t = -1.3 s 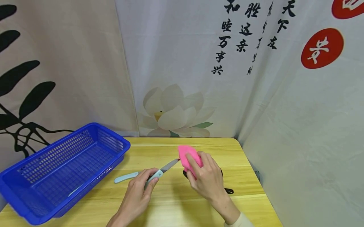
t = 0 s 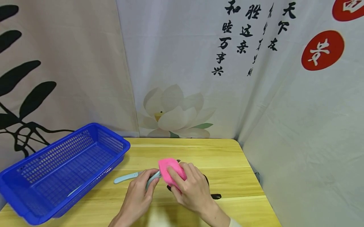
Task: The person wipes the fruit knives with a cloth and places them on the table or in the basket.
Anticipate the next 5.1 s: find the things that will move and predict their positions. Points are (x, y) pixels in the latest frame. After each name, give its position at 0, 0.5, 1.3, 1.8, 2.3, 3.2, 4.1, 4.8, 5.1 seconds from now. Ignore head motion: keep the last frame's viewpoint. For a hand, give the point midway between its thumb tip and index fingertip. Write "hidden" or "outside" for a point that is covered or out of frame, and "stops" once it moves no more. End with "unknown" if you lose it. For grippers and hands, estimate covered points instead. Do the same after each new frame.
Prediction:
pink sponge cloth: (171, 172) (181, 165) (173, 172) (170, 173) (178, 166) (195, 159) (178, 174) (185, 164) (189, 157)
light blue fruit knife: (158, 174) (160, 172) (158, 173) (157, 174) (157, 172) (159, 171) (167, 183) (169, 178) (169, 178)
left hand: (156, 175) (155, 176) (154, 174) (154, 175) (152, 174) (158, 174) (167, 175) (168, 180) (168, 180)
right hand: (168, 175) (176, 167) (169, 175) (167, 176) (173, 168) (189, 162) (174, 177) (180, 167) (185, 160)

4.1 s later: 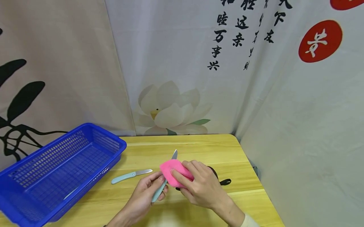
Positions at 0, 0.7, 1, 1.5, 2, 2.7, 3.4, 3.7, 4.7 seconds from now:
pink sponge cloth: (176, 173) (182, 162) (186, 155) (182, 163) (175, 170) (187, 156) (173, 175) (175, 172) (186, 159)
light blue fruit knife: (164, 182) (167, 177) (166, 178) (165, 174) (163, 176) (165, 177) (172, 159) (162, 177) (161, 171)
right hand: (171, 176) (177, 165) (182, 158) (176, 166) (170, 173) (181, 159) (168, 179) (170, 175) (180, 162)

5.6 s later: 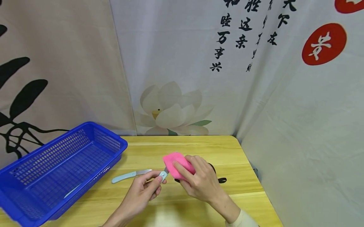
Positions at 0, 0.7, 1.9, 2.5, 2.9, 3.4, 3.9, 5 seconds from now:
pink sponge cloth: (179, 166) (197, 151) (180, 168) (187, 159) (188, 158) (189, 164) (192, 167) (192, 169)
light blue fruit knife: (164, 175) (166, 176) (168, 175) (166, 182) (142, 181) (84, 163) (62, 156) (85, 170)
left hand: (162, 177) (164, 180) (165, 178) (162, 184) (139, 178) (83, 160) (61, 153) (92, 150)
right hand: (173, 169) (190, 154) (175, 172) (182, 161) (182, 160) (185, 167) (187, 169) (187, 171)

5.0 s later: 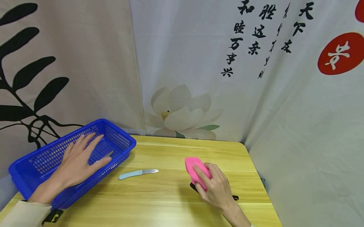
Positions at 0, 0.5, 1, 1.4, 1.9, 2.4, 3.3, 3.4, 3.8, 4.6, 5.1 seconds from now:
pink sponge cloth: (198, 172) (201, 173) (203, 175) (203, 176) (201, 176) (186, 174) (178, 174) (180, 172) (190, 166) (181, 173) (174, 176)
light blue fruit knife: (139, 172) (139, 172) (139, 172) (140, 172) (141, 173) (155, 171) (164, 177) (165, 176) (165, 176) (165, 174) (161, 179)
left hand: (103, 146) (145, 168) (142, 171) (139, 174) (139, 174) (152, 172) (163, 178) stops
right hand: (193, 173) (196, 175) (197, 177) (197, 178) (196, 177) (182, 177) (174, 178) (176, 175) (186, 167) (176, 176) (169, 179)

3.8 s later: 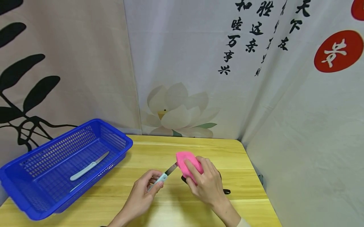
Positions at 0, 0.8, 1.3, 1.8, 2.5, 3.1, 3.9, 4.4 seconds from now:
pink sponge cloth: (189, 165) (180, 173) (172, 176) (180, 169) (200, 158) (179, 173) (183, 168) (191, 162)
right hand: (184, 167) (175, 176) (167, 180) (177, 172) (194, 161) (174, 176) (178, 171) (187, 164)

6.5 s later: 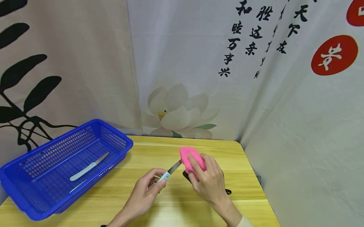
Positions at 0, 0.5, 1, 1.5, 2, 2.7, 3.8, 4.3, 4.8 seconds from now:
pink sponge cloth: (192, 161) (196, 161) (178, 173) (179, 171) (188, 164) (194, 162) (188, 164) (198, 157) (185, 168)
right hand: (187, 162) (190, 162) (174, 176) (175, 174) (183, 166) (188, 164) (182, 166) (193, 159) (178, 171)

